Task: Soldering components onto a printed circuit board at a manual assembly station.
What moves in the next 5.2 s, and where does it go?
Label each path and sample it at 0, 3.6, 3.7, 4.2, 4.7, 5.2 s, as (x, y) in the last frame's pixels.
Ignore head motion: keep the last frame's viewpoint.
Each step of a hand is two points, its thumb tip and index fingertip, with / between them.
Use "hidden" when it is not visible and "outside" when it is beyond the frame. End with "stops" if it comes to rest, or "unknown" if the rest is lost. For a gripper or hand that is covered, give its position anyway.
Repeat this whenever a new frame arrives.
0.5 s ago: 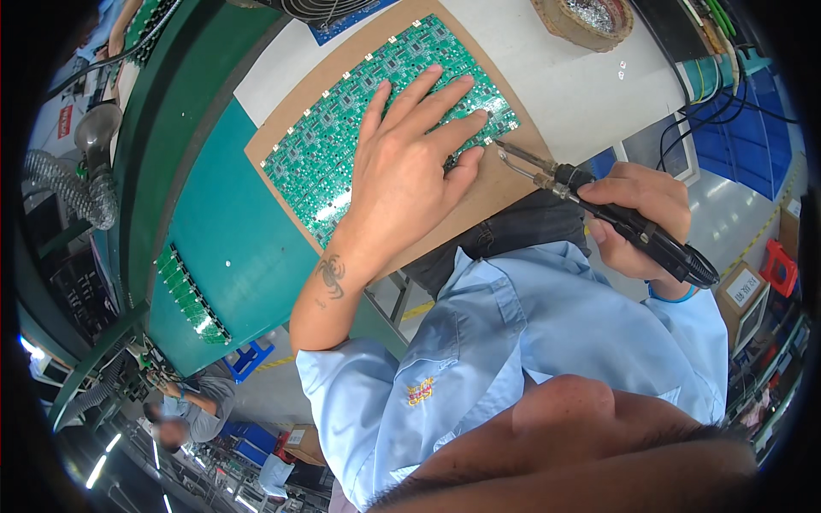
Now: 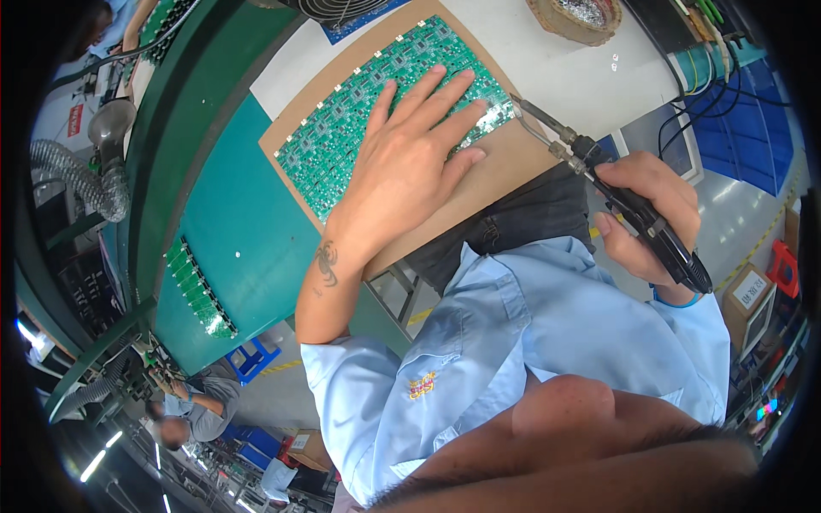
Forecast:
black soldering iron with solder feeder: (626, 203) (661, 96) (671, 105) (665, 113) (640, 38) (639, 104)
brown solder waste cup: (575, 17) (575, 17) (575, 17) (575, 17) (581, 3) (550, 21)
left hand: (470, 151)/(478, 114) (453, 155)/(463, 121) unknown
right hand: (599, 223)/(595, 173) (641, 102)/(651, 55) (643, 111)/(649, 63) (629, 101)/(633, 60) (590, 8)/outside (598, 96)/(623, 50)

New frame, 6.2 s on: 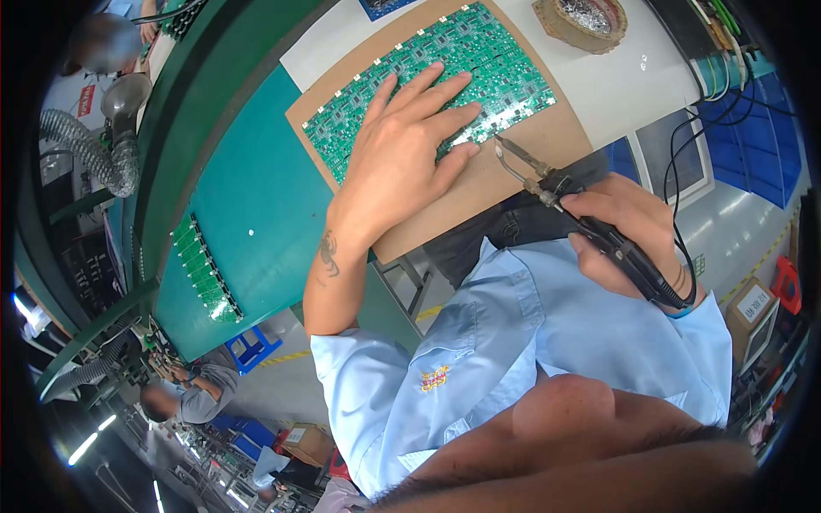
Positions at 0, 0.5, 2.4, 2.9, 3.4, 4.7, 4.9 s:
black soldering iron with solder feeder: (600, 231) (594, 227) (597, 226) (594, 220) (596, 220) (609, 215) (592, 232)
right hand: (581, 237)/(567, 203) (574, 231)/(556, 197) (578, 230)/(560, 195) (576, 225)/(557, 190) (581, 230)/(561, 190) (591, 228)/(582, 181) (575, 238)/(558, 203)

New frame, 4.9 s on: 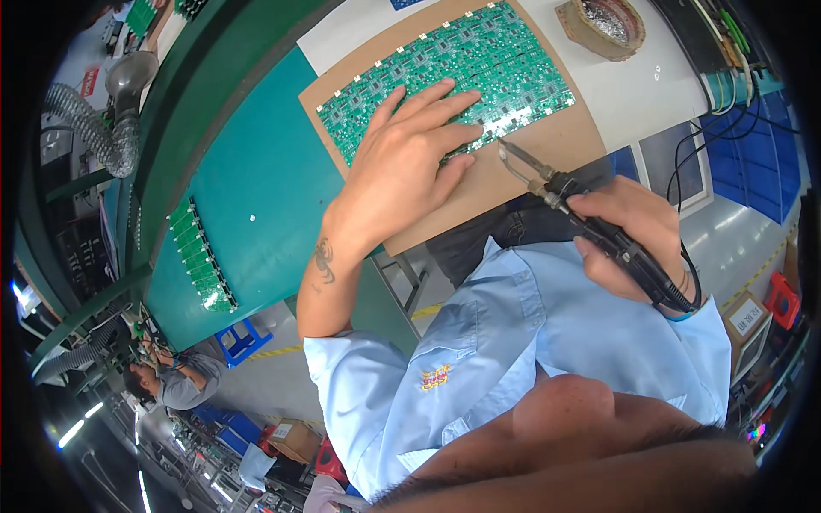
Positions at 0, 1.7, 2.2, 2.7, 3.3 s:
black soldering iron with solder feeder: (603, 232) (584, 231) (585, 233) (583, 230) (589, 235)
right hand: (585, 238)/(572, 202) (567, 239)/(549, 198) (568, 239)/(549, 200) (568, 236)/(549, 196) (575, 245)/(558, 204)

